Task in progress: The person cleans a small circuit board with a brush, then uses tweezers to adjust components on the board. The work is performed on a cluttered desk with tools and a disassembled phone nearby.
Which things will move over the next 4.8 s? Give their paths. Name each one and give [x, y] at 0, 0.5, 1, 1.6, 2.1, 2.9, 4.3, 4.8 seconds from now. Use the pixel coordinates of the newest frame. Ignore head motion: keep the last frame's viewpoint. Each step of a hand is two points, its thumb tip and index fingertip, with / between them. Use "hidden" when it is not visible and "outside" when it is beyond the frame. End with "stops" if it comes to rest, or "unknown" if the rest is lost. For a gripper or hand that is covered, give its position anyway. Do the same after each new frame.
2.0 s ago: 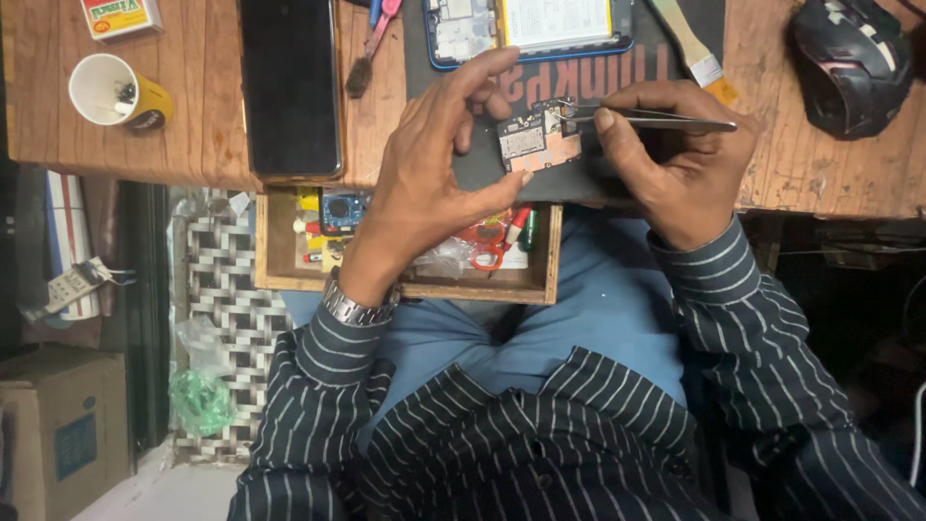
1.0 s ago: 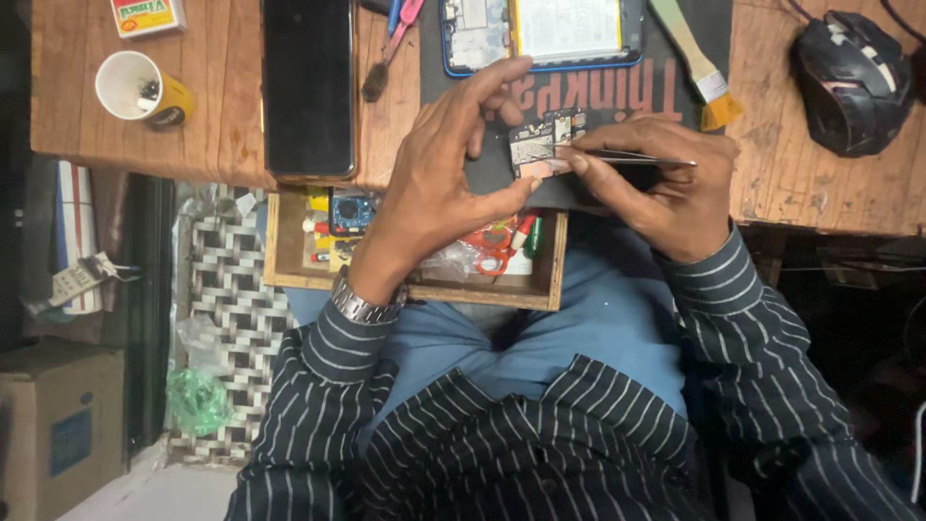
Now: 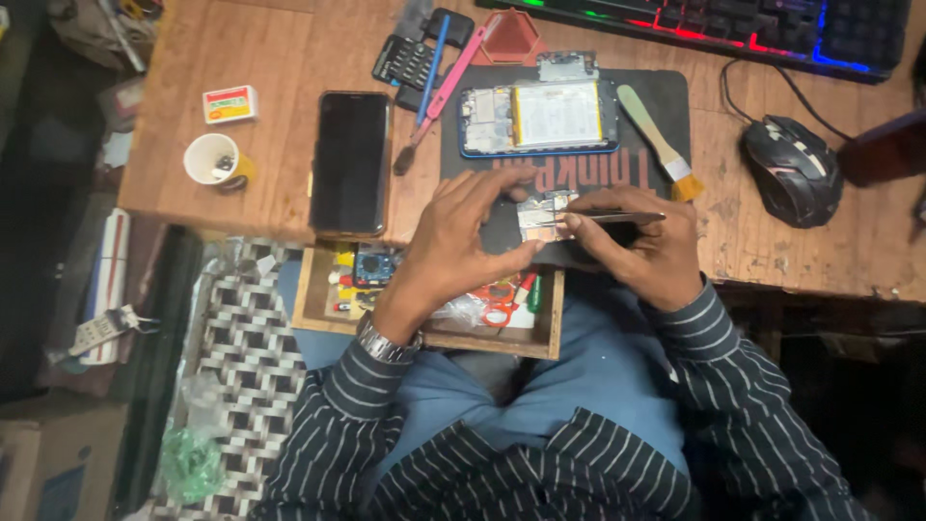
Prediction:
small circuit board with copper patch: [546, 217] [545, 218] [545, 209] [558, 198] [556, 183] [555, 165] [550, 150] [549, 151]
metal tweezers: [608, 217] [607, 217] [613, 211] [633, 198] [634, 178] [632, 156] [629, 147] [626, 147]
left hand: [532, 249]/[533, 170] [530, 252]/[535, 168] [531, 242]/[532, 164] [542, 232]/[539, 157] [538, 220]/[535, 154] [537, 203]/[533, 140] [537, 190]/[522, 95] [537, 191]/[523, 95]
right hand: [578, 220]/[578, 205] [578, 220]/[579, 205] [580, 212]/[582, 199] [601, 202]/[599, 193] [602, 187]/[597, 167] [607, 174]/[601, 163] [595, 158]/[595, 148] [591, 158]/[591, 151]

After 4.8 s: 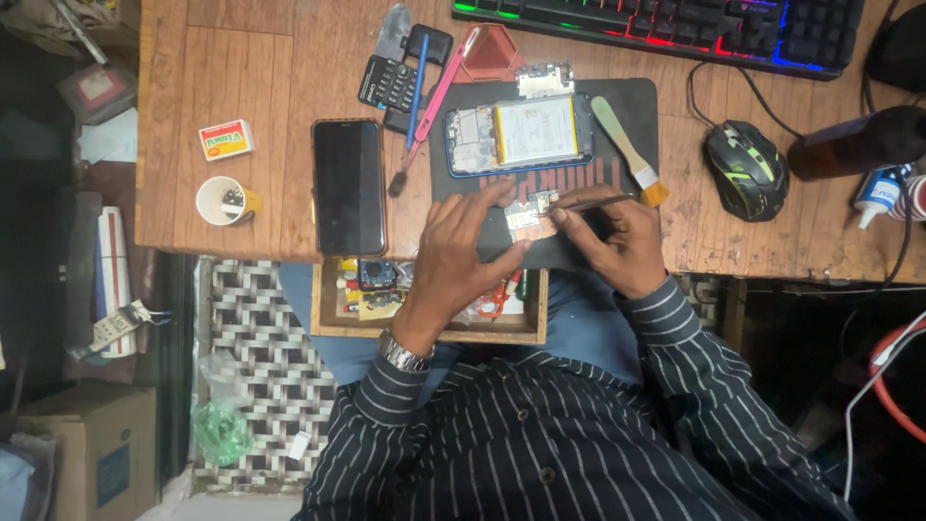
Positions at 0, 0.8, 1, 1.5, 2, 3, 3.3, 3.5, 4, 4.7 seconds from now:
metal tweezers: [590, 204] [614, 195] [611, 195] [603, 196] [599, 197] [603, 203] [603, 203] [601, 204] [602, 204] [589, 214]
right hand: [563, 213]/[563, 205] [585, 197]/[589, 189] [584, 197]/[587, 190] [576, 199]/[579, 190] [571, 200]/[572, 191] [576, 203]/[578, 193] [573, 203]/[575, 194] [573, 204]/[574, 196] [573, 202]/[574, 194] [563, 220]/[561, 215]

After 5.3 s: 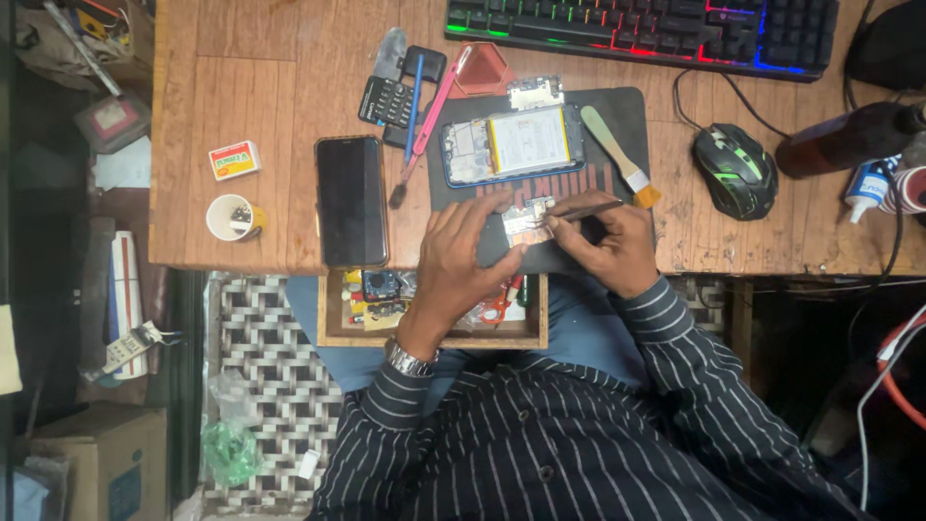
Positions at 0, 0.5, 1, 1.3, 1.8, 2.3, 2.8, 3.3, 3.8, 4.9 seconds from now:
small circuit board with copper patch: [528, 223] [527, 221] [526, 221] [527, 221] [525, 222] [529, 223] [537, 206] [539, 211] [534, 221] [527, 235]
metal tweezers: [582, 213] [582, 211] [581, 210] [580, 210] [580, 210] [597, 205] [620, 187] [632, 186] [631, 209] [617, 208]
left hand: [522, 247]/[507, 193] [520, 249]/[507, 197] [520, 248]/[507, 196] [519, 247]/[506, 197] [519, 247]/[506, 196] [522, 250]/[505, 193] [533, 239]/[512, 173] [544, 254]/[519, 182] [528, 257]/[519, 196] [541, 268]/[527, 205]
right hand: [557, 222]/[556, 213] [556, 223]/[555, 212] [555, 223]/[555, 211] [554, 222]/[554, 213] [555, 221]/[554, 210] [568, 213]/[571, 203] [595, 189]/[598, 178] [605, 189]/[608, 176] [606, 215]/[616, 199] [597, 215]/[596, 207]

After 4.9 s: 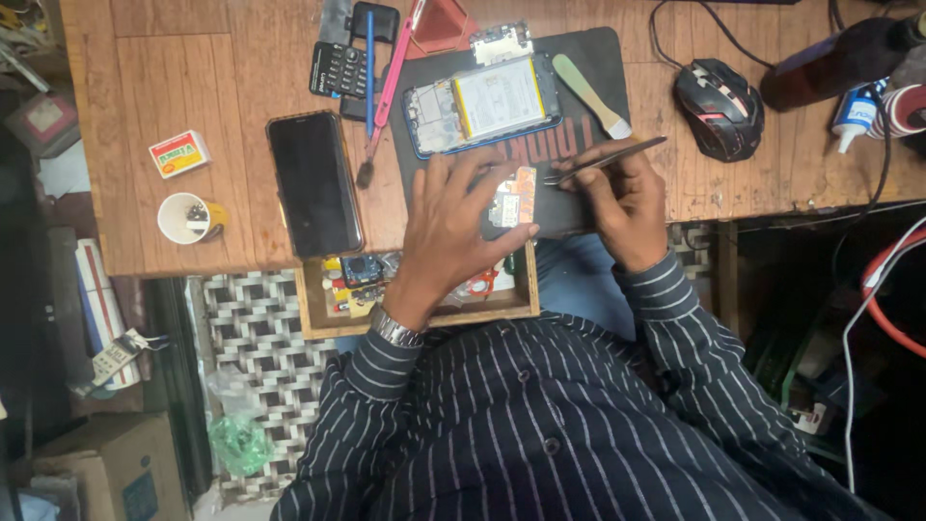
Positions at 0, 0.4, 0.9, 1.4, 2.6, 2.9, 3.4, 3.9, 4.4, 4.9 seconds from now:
metal tweezers: [606, 159] [586, 158] [582, 160] stops
right hand: [585, 168]/[584, 160] [564, 171]/[565, 160] stops

